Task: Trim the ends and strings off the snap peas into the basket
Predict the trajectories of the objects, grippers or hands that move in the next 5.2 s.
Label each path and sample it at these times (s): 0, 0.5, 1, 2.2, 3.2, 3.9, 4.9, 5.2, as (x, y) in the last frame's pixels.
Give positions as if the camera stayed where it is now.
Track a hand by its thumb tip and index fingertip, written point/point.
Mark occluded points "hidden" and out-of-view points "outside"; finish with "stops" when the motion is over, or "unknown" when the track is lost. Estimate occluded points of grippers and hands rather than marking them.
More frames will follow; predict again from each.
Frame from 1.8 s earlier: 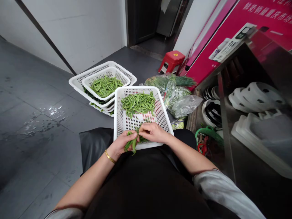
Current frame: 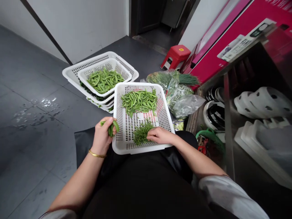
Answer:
handful of snap peas: (111, 128) (120, 133) (128, 141) (126, 138) (128, 145) (131, 149) (126, 142) (126, 142)
green snap pea pod: hidden (143, 110) (137, 139) (135, 133) hidden hidden hidden hidden
green snap pea pod: hidden hidden hidden hidden (137, 146) (139, 151) (138, 137) (138, 132)
left hand: (113, 119)/(115, 121) (130, 128)/(127, 129) (139, 134)/(133, 134) (133, 129)/(128, 132) (140, 140)/(138, 138) (142, 145)/(140, 143) (138, 137)/(133, 136) (135, 138)/(132, 132)
right hand: (147, 140)/(149, 141) (146, 111)/(145, 109) (138, 139)/(141, 139) (142, 135)/(145, 137) (144, 143)/(142, 140) (145, 139)/(145, 138) (142, 139)/(144, 140) (146, 129)/(147, 134)

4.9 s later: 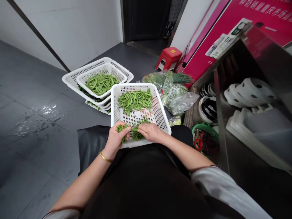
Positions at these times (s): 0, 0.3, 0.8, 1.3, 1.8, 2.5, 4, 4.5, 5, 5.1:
handful of snap peas: (122, 133) (123, 135) (108, 124) hidden hidden hidden hidden hidden hidden hidden
green snap pea pod: (134, 129) (133, 125) (115, 120) hidden hidden hidden hidden hidden hidden hidden
green snap pea pod: hidden hidden hidden hidden (136, 106) (140, 127) (132, 126) (135, 127) (122, 121) (116, 120)
left hand: (132, 128)/(129, 128) (130, 130)/(128, 126) (115, 118)/(112, 120) (90, 63)/(86, 65) (130, 121)/(132, 122) (135, 125)/(134, 126) (131, 123)/(128, 123) (131, 126)/(128, 127) (121, 118)/(123, 122) (117, 116)/(119, 118)
right hand: (138, 131)/(139, 133) (140, 121)/(142, 126) (145, 122)/(146, 127) (139, 113)/(140, 114) (136, 107)/(137, 105) (138, 129)/(137, 129) (149, 119)/(150, 122) (139, 125)/(140, 129) (144, 120)/(145, 123) (146, 123)/(146, 123)

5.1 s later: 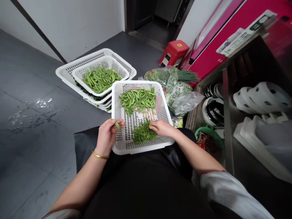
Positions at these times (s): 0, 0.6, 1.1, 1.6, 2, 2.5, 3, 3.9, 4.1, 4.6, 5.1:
green snap pea pod: (117, 126) (122, 133) hidden hidden hidden hidden hidden hidden hidden hidden hidden
green snap pea pod: hidden (140, 111) (139, 109) (139, 126) (137, 140) (140, 143) (104, 126) hidden hidden hidden hidden
green snap pea pod: hidden hidden hidden hidden hidden hidden hidden (135, 139) (134, 147) (133, 130) (138, 135)
handful of snap peas: hidden hidden hidden hidden hidden hidden hidden (127, 132) (129, 136) (117, 129) (131, 141)
left hand: (118, 122)/(121, 123) (129, 129)/(130, 127) (133, 126)/(135, 127) (136, 124)/(134, 126) (139, 136)/(137, 136) (146, 148)/(143, 149) (109, 117)/(111, 118) (137, 132)/(137, 132) (141, 137)/(139, 140) (128, 126)/(127, 126) (141, 141)/(137, 143)
right hand: (149, 128)/(149, 127) (143, 111)/(143, 110) (141, 113)/(140, 111) (144, 130)/(145, 129) (155, 126)/(155, 127) (143, 137)/(144, 139) (143, 125)/(143, 121) (143, 134)/(143, 130) (139, 136)/(143, 136) (152, 128)/(152, 126) (140, 131)/(142, 134)

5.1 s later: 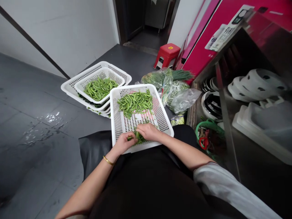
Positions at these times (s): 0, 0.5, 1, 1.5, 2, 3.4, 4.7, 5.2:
green snap pea pod: hidden hidden hidden (144, 110) (136, 122) (130, 129) hidden hidden
green snap pea pod: hidden hidden hidden hidden hidden hidden (145, 114) (132, 142)
handful of snap peas: (129, 139) (126, 131) (117, 129) (125, 140) (125, 129) (120, 131) (117, 134) (123, 142)
left hand: (138, 138)/(135, 141) (131, 126)/(133, 130) (121, 122)/(120, 125) (132, 131)/(135, 127) (133, 123)/(132, 126) (128, 128)/(129, 127) (127, 127)/(127, 129) (134, 136)/(136, 138)
right hand: (137, 130)/(140, 132) (135, 123)/(137, 129) (145, 113)/(147, 112) (144, 112)/(147, 111) (139, 126)/(140, 125) (137, 129)/(138, 127) (145, 118)/(148, 119) (138, 132)/(138, 132)

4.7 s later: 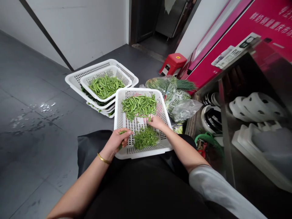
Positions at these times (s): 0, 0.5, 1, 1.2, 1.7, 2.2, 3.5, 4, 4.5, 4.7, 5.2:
green snap pea pod: (149, 119) (138, 149) (138, 148) (137, 138) (138, 136) (120, 133) hidden hidden hidden hidden hidden
green snap pea pod: hidden hidden hidden hidden hidden hidden (138, 121) (127, 124) (137, 139) (136, 148) hidden
handful of snap peas: (122, 138) (129, 148) (129, 147) (125, 142) (125, 140) (115, 137) (129, 118) (117, 129) (123, 142) (131, 149) (112, 137)
left hand: (133, 132)/(132, 134) (141, 143)/(142, 145) (141, 140)/(141, 143) (135, 133)/(135, 135) (136, 138)/(135, 138) (123, 128)/(124, 131) (139, 118)/(137, 117) (126, 123)/(123, 123) (132, 141)/(131, 137) (137, 151)/(136, 146) (115, 130)/(116, 128)
right hand: (149, 123)/(151, 124) (145, 139)/(144, 138) (141, 138)/(142, 140) (151, 132)/(150, 135) (142, 135)/(143, 139) (150, 137)/(153, 137) (140, 122)/(140, 120) (154, 126)/(153, 128) (143, 139)/(146, 143) (139, 146)/(143, 149) (136, 127)/(141, 127)

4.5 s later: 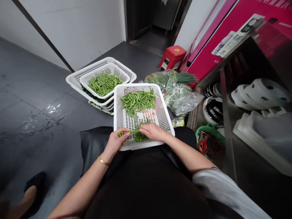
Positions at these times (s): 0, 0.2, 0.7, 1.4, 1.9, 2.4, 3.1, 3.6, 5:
green snap pea pod: (134, 131) (134, 139) hidden hidden hidden hidden hidden hidden hidden
green snap pea pod: hidden hidden hidden (135, 138) (134, 130) (136, 127) (109, 126) hidden hidden
green snap pea pod: hidden hidden hidden hidden hidden hidden hidden (138, 120) (138, 130)
handful of snap peas: (121, 134) (128, 139) (110, 129) (125, 136) (124, 134) (126, 136) (107, 126) (126, 130) (126, 135)
left hand: (130, 132)/(128, 130) (134, 142)/(133, 137) (112, 122)/(114, 122) (137, 132)/(137, 134) (133, 126)/(133, 128) (133, 130)/(133, 129) (112, 118)/(112, 121) (134, 124)/(132, 126) (134, 133)/(135, 129)
right hand: (140, 130)/(143, 134) (137, 137)/(140, 140) (135, 121)/(140, 121) (138, 131)/(139, 131) (149, 124)/(150, 127) (141, 124)/(142, 130) (146, 125)/(149, 122) (141, 122)/(142, 121) (144, 126)/(145, 133)

